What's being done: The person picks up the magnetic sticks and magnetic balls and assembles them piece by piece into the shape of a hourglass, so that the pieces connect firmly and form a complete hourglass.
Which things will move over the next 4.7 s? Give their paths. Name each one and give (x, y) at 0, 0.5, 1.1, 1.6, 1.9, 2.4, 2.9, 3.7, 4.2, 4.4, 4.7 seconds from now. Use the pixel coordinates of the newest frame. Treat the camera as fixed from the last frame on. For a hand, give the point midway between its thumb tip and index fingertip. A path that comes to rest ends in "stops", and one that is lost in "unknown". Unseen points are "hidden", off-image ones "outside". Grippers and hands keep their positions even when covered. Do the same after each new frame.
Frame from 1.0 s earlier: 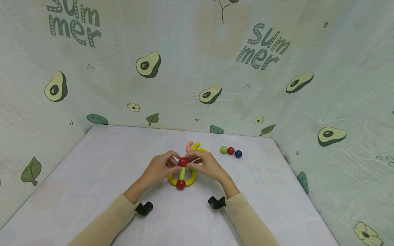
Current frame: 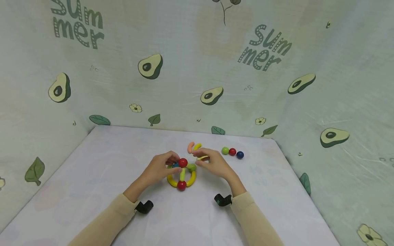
blue magnetic stick: hidden (210, 158) (210, 160) (211, 164) (211, 163) (200, 154) (189, 153) (186, 155) stops
left hand: (181, 167) (181, 167) (181, 167) (182, 167) (181, 167) (182, 166) (181, 165) (182, 165) (182, 162) (181, 159) (180, 157)
right hand: (194, 160) (205, 159) (208, 163) (211, 165) (211, 165) (200, 156) (190, 154) (187, 155) stops

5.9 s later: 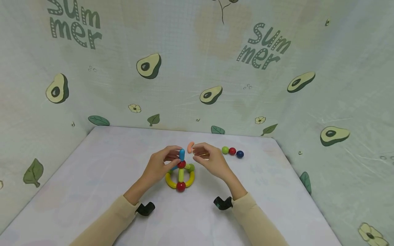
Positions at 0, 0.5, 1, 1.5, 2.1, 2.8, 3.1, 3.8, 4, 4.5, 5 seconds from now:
dark blue magnetic ball: (240, 154) (240, 154) (240, 154) (240, 155) (238, 153) (213, 145) (200, 145) (185, 146) (184, 146) stops
right hand: (194, 155) (225, 150) (240, 154) (241, 157) (239, 155) (214, 147) (202, 147) (186, 148) stops

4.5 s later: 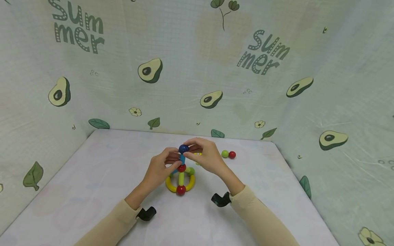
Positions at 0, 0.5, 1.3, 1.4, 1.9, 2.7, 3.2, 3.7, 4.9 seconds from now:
dark blue magnetic ball: (183, 149) (182, 149) (177, 149) (175, 150) (171, 150) (170, 150) (170, 150) stops
left hand: (180, 159) (179, 153) (175, 152) (174, 152) (169, 152) (168, 153) (168, 152) (165, 153) (164, 153)
right hand: (185, 152) (185, 152) (187, 152) (190, 152) (202, 158) (203, 163) (203, 167) (203, 169) (201, 160)

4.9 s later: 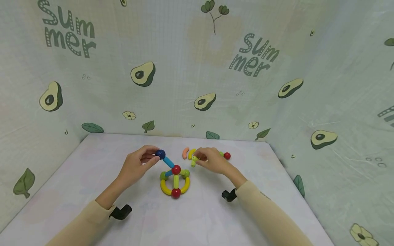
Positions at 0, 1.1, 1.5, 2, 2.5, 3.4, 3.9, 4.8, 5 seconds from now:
light green magnetic stick: (195, 159) (177, 157) (177, 160) stops
right hand: (195, 162) (177, 160) (176, 162) (176, 161) (180, 160) (220, 156) (226, 158) (229, 158) (227, 156)

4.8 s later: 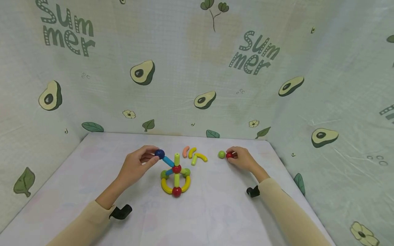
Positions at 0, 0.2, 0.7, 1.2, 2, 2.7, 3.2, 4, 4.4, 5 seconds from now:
red magnetic ball: (230, 156) (228, 153) (215, 147) (189, 147) (178, 151) stops
right hand: (229, 157) (227, 154) (214, 149) (189, 149) (176, 153) (187, 150) (197, 153) (200, 157) (203, 156) (201, 150)

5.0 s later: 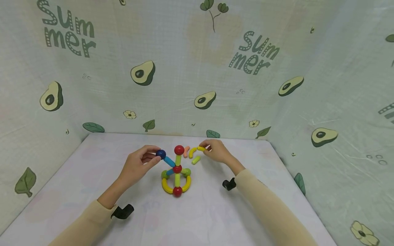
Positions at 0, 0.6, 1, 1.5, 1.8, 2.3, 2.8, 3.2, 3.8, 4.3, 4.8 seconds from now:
red magnetic ball: (179, 150) (179, 150) (179, 150) (179, 150) (184, 151) (187, 152) (188, 152) (188, 153) (187, 150) (185, 147) (182, 146)
curved yellow magnetic stick: (203, 149) (190, 139) (182, 134) (176, 133) (177, 137) (175, 141) (175, 145) (174, 147) (174, 147) (173, 146) (170, 147)
right hand: (202, 150) (189, 142) (180, 136) (175, 136) (176, 139) (174, 143) (174, 148) (173, 149) (180, 152) (183, 150) (180, 148)

